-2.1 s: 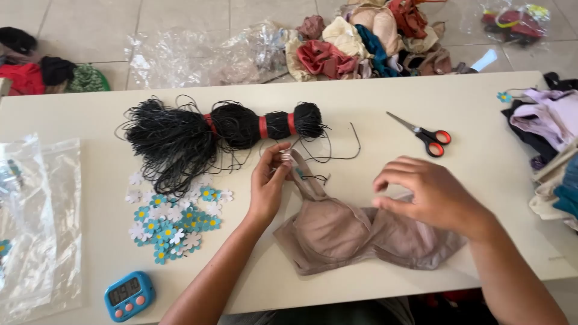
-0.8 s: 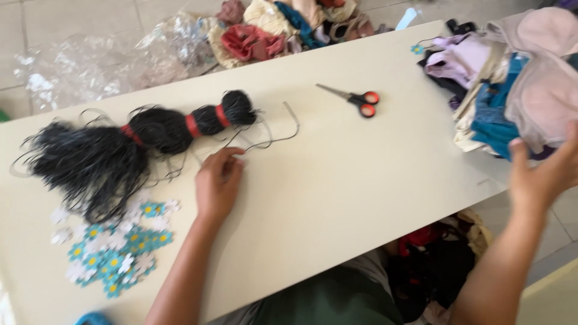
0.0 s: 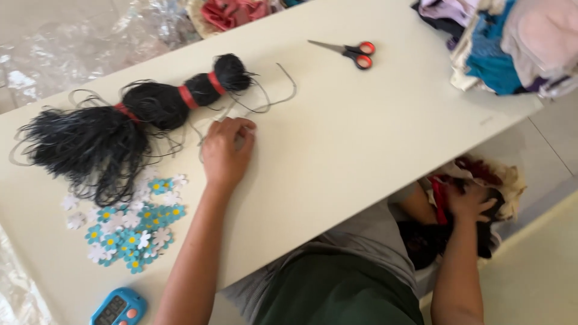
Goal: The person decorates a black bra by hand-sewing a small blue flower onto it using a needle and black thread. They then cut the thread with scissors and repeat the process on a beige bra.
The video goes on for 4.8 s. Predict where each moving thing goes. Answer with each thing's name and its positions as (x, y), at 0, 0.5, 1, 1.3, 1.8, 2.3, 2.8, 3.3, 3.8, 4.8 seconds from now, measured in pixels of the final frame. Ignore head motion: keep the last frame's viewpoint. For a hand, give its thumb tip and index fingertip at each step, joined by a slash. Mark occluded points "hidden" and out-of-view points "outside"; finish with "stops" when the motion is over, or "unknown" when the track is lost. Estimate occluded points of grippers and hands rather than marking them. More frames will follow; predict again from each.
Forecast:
black strappy bra: (470, 221) (489, 214) (561, 166) (377, 139) (278, 170) (279, 173) (290, 184) (287, 183) (283, 179) (288, 187)
short piece of black thread: (291, 97) (291, 97) (291, 97) (291, 97) (291, 97) (291, 97) (290, 97) (285, 96) (279, 87) hidden
left hand: (247, 137)/(251, 129) (252, 134)/(256, 131) (252, 134)/(256, 131) (249, 138)/(254, 136) (242, 136)/(243, 135) (243, 137)/(245, 130) (260, 143)/(251, 150) (256, 140)/(248, 150) (250, 134)/(244, 142) (129, 233)/(137, 212)
right hand: (447, 182)/(468, 184) (506, 217)/(521, 211) outside (404, 185)/(406, 157) (338, 207)/(327, 191) (370, 155)/(367, 146) (298, 81)/(293, 83) (285, 86)/(284, 84) (265, 84)/(265, 85) (310, 136)/(315, 140)

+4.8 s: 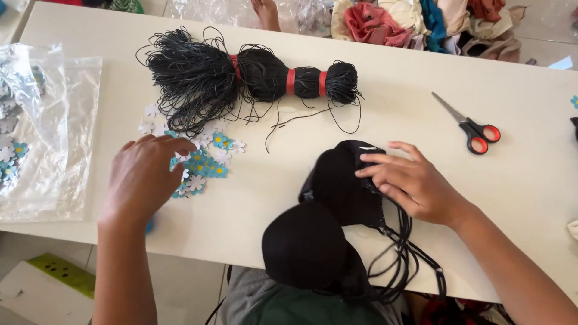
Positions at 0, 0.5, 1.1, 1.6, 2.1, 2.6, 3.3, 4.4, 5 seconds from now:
black strappy bra: (325, 215) (352, 215) (381, 205) (378, 211) stops
small blue flower: hidden (192, 168) (185, 150) (349, 147) (359, 161) (358, 160) (357, 157) (360, 161) (365, 157)
left hand: (177, 165)/(193, 151) (202, 166)/(201, 166) (173, 147)/(181, 149) (346, 152)/(354, 138) (358, 156)/(358, 143) (356, 157)/(355, 145) (351, 154)/(354, 140) (357, 162)/(359, 147) (356, 158)/(354, 150)
right hand: (380, 185)/(382, 193) (406, 167)/(406, 175) (423, 144)/(418, 151) (375, 144)/(373, 142) (369, 147)/(369, 151) (364, 154)/(363, 158) (364, 153)/(360, 158) (362, 151)/(358, 155) (355, 157)/(356, 155)

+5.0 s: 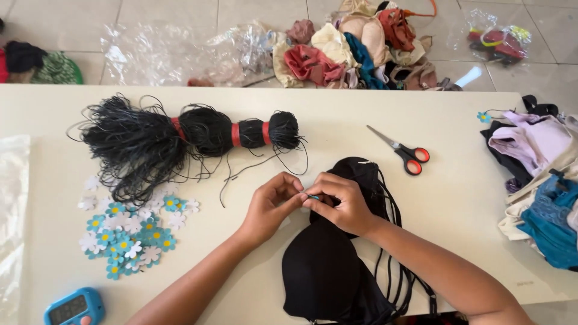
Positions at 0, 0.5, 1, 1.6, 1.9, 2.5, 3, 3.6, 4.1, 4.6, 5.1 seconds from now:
black strappy bra: (336, 239) (336, 239) (336, 239) (336, 239) (336, 239) (336, 239) (336, 243) (335, 245) (324, 250) (360, 257) (370, 206)
short piece of black thread: (305, 192) (310, 195) (306, 200) (302, 198) (309, 210) (311, 203) (309, 226) (302, 191) (284, 182) (260, 174) (269, 175)
small blue flower: (312, 197) (308, 199) (303, 206) (286, 201) (302, 217) (298, 216) (301, 232) (288, 215) (275, 204) (252, 192) (259, 195)
left hand: (306, 198)/(303, 190) (313, 205)/(308, 196) (303, 194)/(305, 195) (285, 182)/(282, 186) (304, 199)/(297, 202) (309, 203)/(303, 200) (315, 222)/(309, 214) (303, 201)/(299, 196) (288, 186)/(283, 182) (265, 168)/(258, 168) (313, 221)/(312, 225)
right hand: (303, 200)/(303, 197) (308, 194)/(313, 209) (310, 197)/(314, 209) (327, 186)/(318, 184) (322, 202)/(314, 201) (313, 208)/(308, 192) (324, 199)/(322, 176) (355, 275)/(370, 277) (331, 292)/(329, 277) (423, 239)/(428, 222) (419, 189)/(407, 178)

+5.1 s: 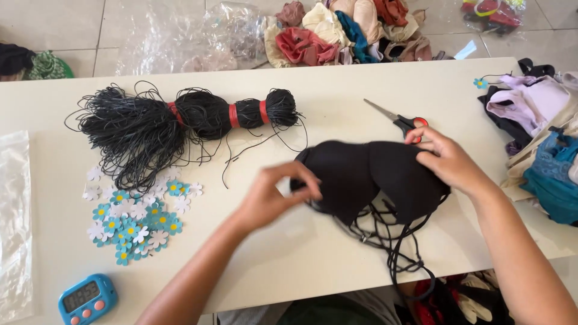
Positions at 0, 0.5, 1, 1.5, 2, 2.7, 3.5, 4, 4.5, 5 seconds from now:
black strappy bra: (372, 179) (355, 190) (365, 178) (375, 174) (375, 174) (374, 171) (380, 172) (380, 171) (379, 178) (379, 178)
short piece of black thread: (270, 149) (279, 149) (289, 149) (308, 178) (298, 165) (310, 169) (302, 165) (296, 158) (303, 170) (308, 181)
small blue flower: (261, 170) (268, 172) (275, 175) (294, 193) (285, 175) (283, 173) (281, 171) (270, 166) (280, 176) (292, 188)
left hand: (317, 191)/(316, 194) (326, 190)/(322, 190) (288, 155)/(280, 153) (310, 183)/(306, 177) (295, 157)/(291, 155) (309, 179)/(310, 174) (289, 168)/(285, 172) (280, 163)/(275, 165) (288, 172)/(284, 175) (300, 180)/(294, 185)
right hand: (419, 156)/(407, 147) (395, 158)/(383, 144) (360, 183)/(357, 151) (314, 183)/(309, 174) (318, 162)/(308, 159) (317, 169)/(310, 161) (320, 166)/(325, 167) (321, 173)/(330, 173) (327, 163)/(330, 170) (330, 176)/(323, 179)

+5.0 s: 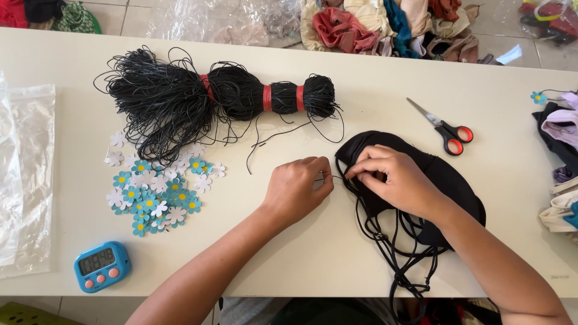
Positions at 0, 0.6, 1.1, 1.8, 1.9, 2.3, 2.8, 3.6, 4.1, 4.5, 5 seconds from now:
short piece of black thread: (336, 177) (337, 178) (335, 177) (354, 166) (356, 166) (353, 167) (352, 169) (351, 166) stops
small blue flower: (318, 181) (319, 183) (324, 180) (338, 189) (340, 192) (339, 192) (340, 194) (338, 192) (337, 192) (334, 195) (338, 197)
left hand: (328, 175)/(321, 179) (330, 178)/(323, 181) (309, 166)/(326, 158) (355, 166)/(357, 160) (357, 166)/(358, 160) (351, 167)/(353, 163) (353, 168)/(357, 168) (352, 174)/(352, 161) (349, 160)/(351, 155) (348, 165)/(348, 158) (348, 166)/(346, 159)
right hand: (360, 175)/(352, 178) (352, 180)/(359, 183) (367, 162)/(360, 164) (362, 156)/(353, 154) (362, 152)/(353, 149) (359, 160)/(358, 133) (356, 156)/(352, 161) stops

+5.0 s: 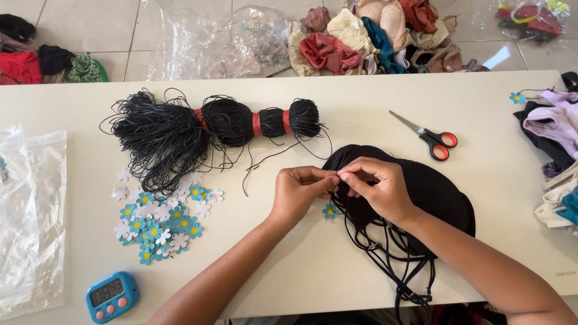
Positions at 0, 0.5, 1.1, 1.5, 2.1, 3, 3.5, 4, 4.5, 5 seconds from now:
short piece of black thread: (337, 181) (339, 181) (334, 177) (330, 190) (333, 187) (340, 182) stops
small blue flower: (331, 211) (330, 212) (323, 206) (333, 211) (332, 209) (332, 196) stops
left hand: (337, 180)/(336, 174) (338, 185)/(337, 182) (331, 179)/(330, 178) (328, 186)/(326, 188) (332, 186)/(330, 182) (341, 184)/(335, 177) (338, 187)/(339, 181) (339, 185)/(334, 175) (342, 185)/(338, 175) (336, 183)/(336, 180)
right hand: (344, 174)/(339, 175) (343, 175)/(336, 175) (341, 179)/(335, 172) (338, 189)/(338, 185) (339, 184)/(338, 186) (342, 182)/(342, 192) (344, 175)/(344, 187) (330, 190)/(342, 198) (343, 180)/(338, 179) (342, 175)/(338, 180)

